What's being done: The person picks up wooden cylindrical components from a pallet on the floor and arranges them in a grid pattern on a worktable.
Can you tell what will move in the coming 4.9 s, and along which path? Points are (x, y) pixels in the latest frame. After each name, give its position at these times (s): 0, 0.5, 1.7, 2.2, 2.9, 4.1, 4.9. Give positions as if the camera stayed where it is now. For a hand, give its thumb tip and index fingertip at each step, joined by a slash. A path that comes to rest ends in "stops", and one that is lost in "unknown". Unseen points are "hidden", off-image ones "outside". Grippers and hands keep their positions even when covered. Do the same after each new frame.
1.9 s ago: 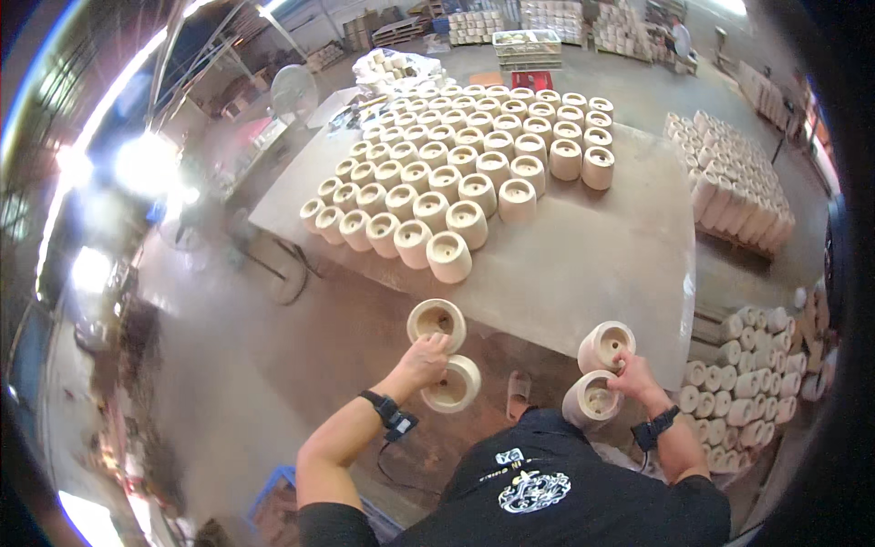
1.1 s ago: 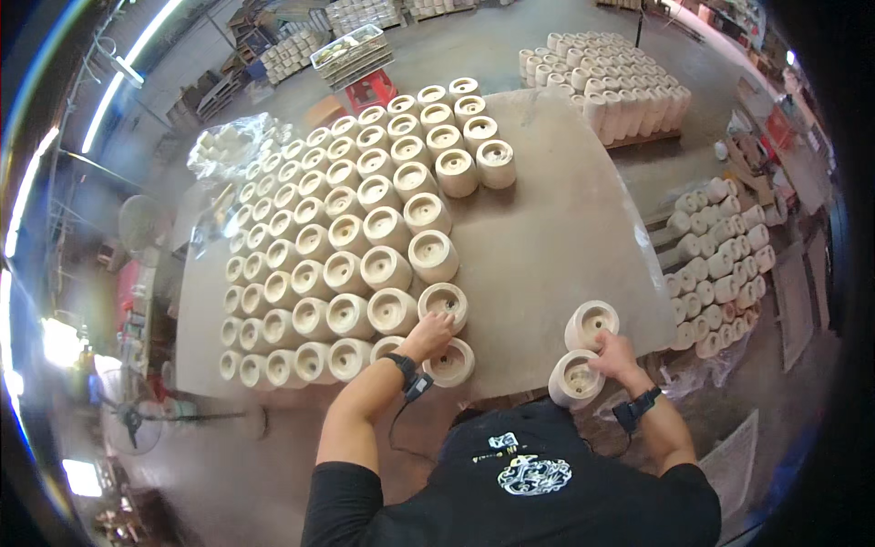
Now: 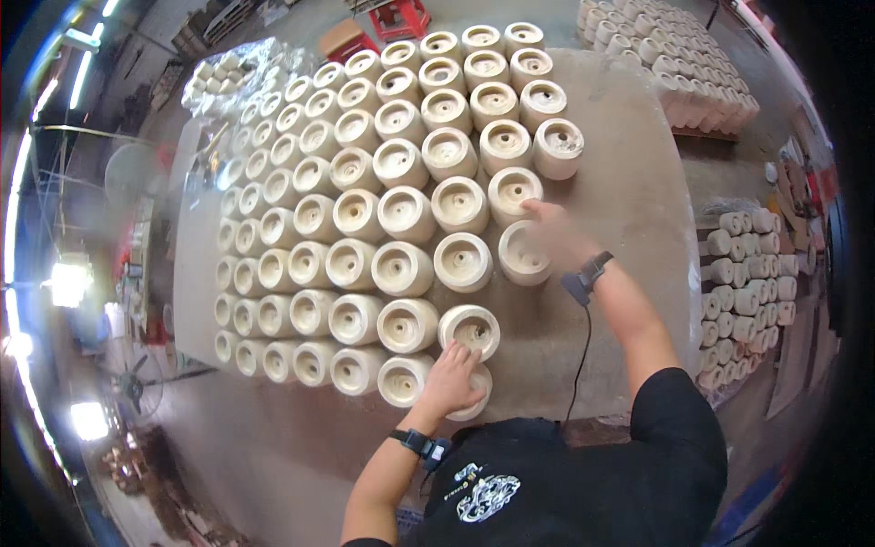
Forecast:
wooden cylinder: (465, 390) (467, 387) (464, 390) (463, 366) (463, 366) (463, 366) hidden
left hand: (478, 382)/(479, 351) (472, 356)/(465, 345) (446, 394)/(445, 374) (450, 417)/(454, 406) (534, 444)/(539, 436) (672, 392)/(667, 388) (657, 377)/(666, 347)
right hand: (531, 229)/(525, 203) (529, 248)/(539, 229) (530, 375)/(528, 379) (564, 437)/(565, 436) (542, 509)/(543, 510) (651, 470)/(662, 467) (664, 378)/(682, 359)

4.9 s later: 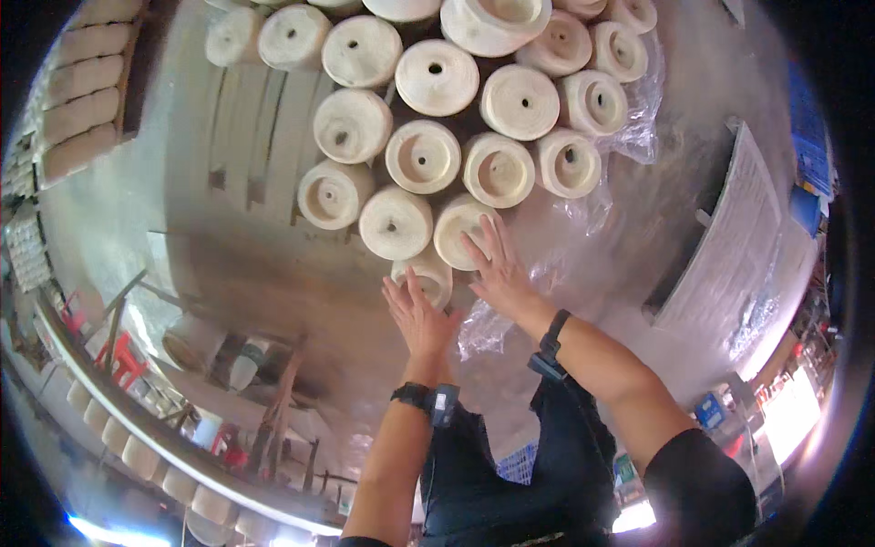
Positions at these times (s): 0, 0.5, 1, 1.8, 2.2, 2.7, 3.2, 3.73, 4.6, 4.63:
wooden cylinder: (395, 223) (395, 223) (395, 223) (361, 259) (365, 300) (359, 260) (360, 253) (367, 255) (388, 532) (391, 545)
wooden cylinder: (424, 280) (424, 280) (424, 280) (424, 280) (424, 280) (424, 280) (424, 269) (429, 274) (481, 520) (482, 531)
wooden cylinder: (466, 230) (479, 244) (523, 248) (508, 258) (521, 257) (502, 252) (498, 249) (512, 271) (673, 316) (676, 322)
wooden cylinder: (499, 170) (499, 170) (499, 170) (499, 170) (499, 170) (499, 170) (499, 170) (501, 201) (710, 243) (712, 249)
left hand: (455, 308)/(408, 271) (449, 301)/(398, 270) (455, 290)/(392, 262) (347, 293)/(339, 270) (326, 304)/(349, 288) (347, 270)/(333, 264) (413, 282)/(396, 256) (410, 282)/(406, 266) (453, 516)/(445, 511) (456, 528)/(449, 523)
right hand: (474, 287)/(464, 235) (478, 283)/(480, 237) (559, 243)/(551, 244) (543, 277)/(548, 240) (554, 276)/(549, 237) (535, 267)/(536, 227) (528, 248)/(518, 207) (536, 260)/(532, 233) (704, 275)/(705, 228) (708, 279)/(711, 231)

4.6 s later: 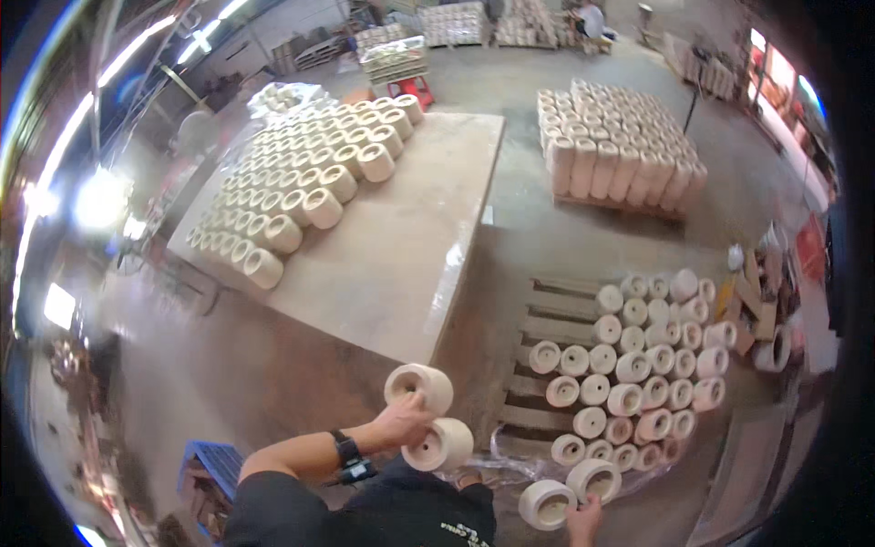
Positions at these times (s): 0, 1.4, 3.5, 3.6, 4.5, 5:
wooden cylinder: (418, 390) (294, 259) (310, 239) stops
wooden cylinder: (437, 444) (294, 307) (299, 283) (299, 283) (303, 285) (298, 273)
wooden cylinder: (547, 505) (374, 356) (352, 215) stops
wooden cylinder: (593, 481) (384, 307) (367, 186) stops
left hand: (427, 430)/(427, 425) (293, 294)/(295, 288) (270, 309)/(277, 296) (274, 308)/(282, 290) (287, 298)/(301, 282) (304, 319)/(310, 296)
right hand: (570, 509)/(588, 497) (377, 343)/(394, 327) (310, 263)/(313, 235) (310, 264)/(314, 236) (335, 327)/(347, 321) (372, 491)/(382, 501)

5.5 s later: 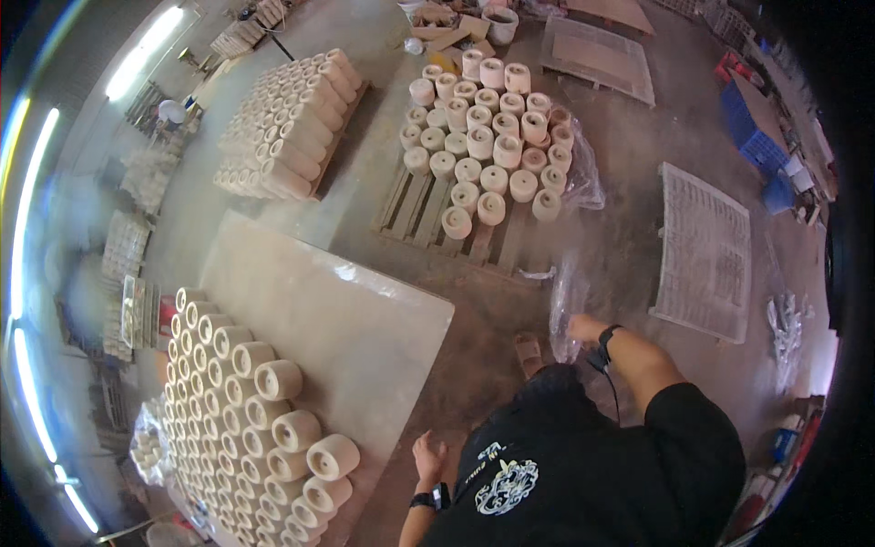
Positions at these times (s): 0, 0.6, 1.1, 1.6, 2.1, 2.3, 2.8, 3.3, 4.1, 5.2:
wooden cylinder: (457, 222) (457, 222) (457, 222) (457, 222) (471, 218) (471, 227) (472, 244) (425, 277) (306, 394) (304, 400)
wooden cylinder: (491, 208) (491, 208) (491, 208) (494, 210) (505, 210) (501, 215) (492, 221) (435, 217) (341, 418) (340, 420)
left hand: (444, 444)/(430, 431) (426, 409)/(425, 407) (442, 491)/(448, 494) (479, 503)/(488, 507) (533, 499)/(542, 502) (544, 496)/(553, 497) (505, 463)/(516, 465) (421, 417)/(423, 415) (369, 410)/(374, 404) (405, 390)/(411, 385)
right hand: (570, 334)/(574, 335) (527, 282)/(537, 280) (489, 227)/(498, 219) (496, 221)/(500, 214) (499, 219)/(505, 209) (494, 227)/(500, 222) (501, 235)/(502, 227) (459, 240)/(451, 226) (345, 403)/(341, 402) (560, 353)/(569, 351)

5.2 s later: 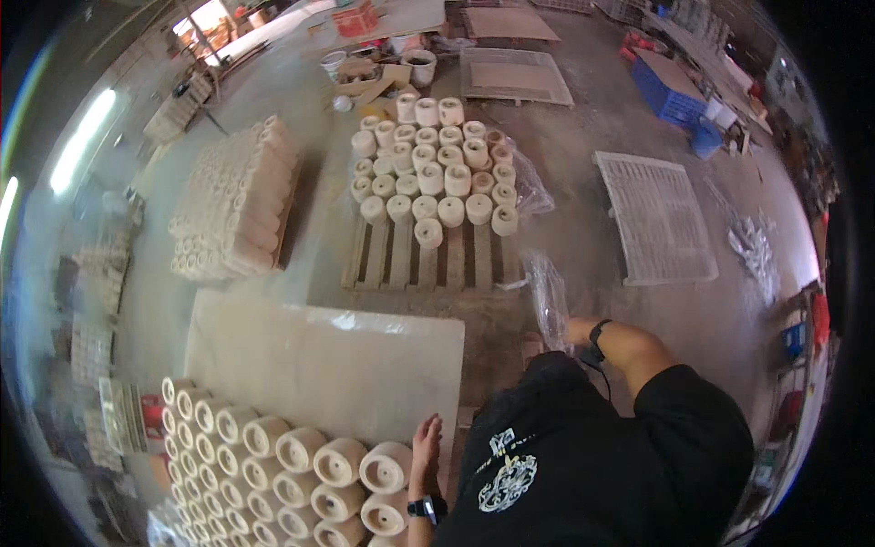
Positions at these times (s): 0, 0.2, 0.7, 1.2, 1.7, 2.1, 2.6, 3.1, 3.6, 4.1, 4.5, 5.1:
wooden cylinder: (505, 220) (505, 220) (505, 220) (505, 220) (505, 220) (505, 220) (505, 220) (505, 220) (505, 232) (525, 235) (597, 244) (663, 272)
wooden cylinder: (505, 196) (505, 196) (505, 196) (505, 196) (505, 196) (505, 196) (505, 196) (505, 196) (504, 207) (519, 209) (569, 221) (629, 268)
wooden cylinder: (503, 175) (503, 175) (503, 175) (503, 175) (503, 175) (503, 175) (503, 175) (503, 175) (504, 184) (512, 172) (533, 149) (542, 122)
wooden cylinder: hidden (498, 155) (498, 155) (498, 155) (498, 155) (498, 155) (498, 155) (498, 155) (502, 163) (504, 155) (516, 133) (519, 103)
left hand: (436, 420)/(438, 416) (437, 397)/(437, 395) (475, 361)/(471, 364) (512, 318)/(514, 324) (521, 259)/(519, 260) (537, 232)/(538, 235) (506, 211)/(504, 221) (515, 216)/(502, 230) (513, 220)/(506, 230) (531, 226)/(527, 237) (583, 234)/(585, 250) (640, 273)/(645, 278)
right hand: (561, 340)/(567, 336) (572, 341)/(577, 341) (621, 342)/(621, 343) (658, 309)/(658, 311) (622, 182)/(622, 183) (574, 135)/(573, 136) (543, 136)/(537, 132) (515, 183)/(509, 169) (520, 186)/(515, 176) (524, 173)/(520, 166) (531, 147)/(520, 143) (528, 121)/(516, 122)

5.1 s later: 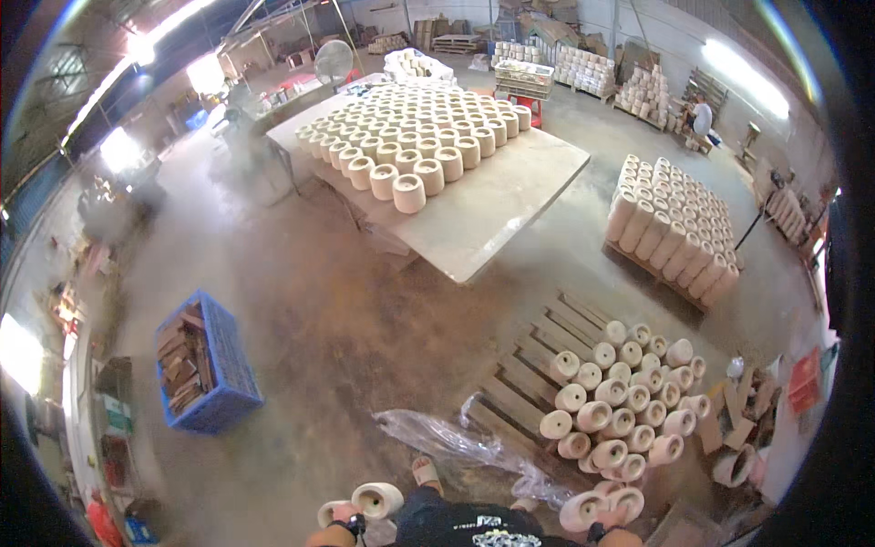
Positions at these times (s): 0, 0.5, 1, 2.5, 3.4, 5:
wooden cylinder: (336, 516) (314, 479) (290, 388) (428, 216) (426, 214) (428, 208)
wooden cylinder: (377, 499) (350, 460) (326, 373) (462, 236) (460, 236) (455, 226)
wooden cylinder: (584, 513) (513, 388) (462, 296) (485, 205) (480, 198) (477, 203)
wooden cylinder: (623, 505) (550, 364) (481, 253) (456, 187) stops
left hand: (362, 505)/(353, 507) (336, 469)/(330, 473) (311, 383)/(305, 386) (453, 236)/(449, 232) (450, 237)/(446, 228) (443, 276)/(454, 266)
right hand: (598, 513)/(608, 503) (537, 385)/(550, 376) (483, 294)/(495, 283) (480, 207)/(468, 205) (489, 203)/(482, 189) (510, 418)/(513, 426)

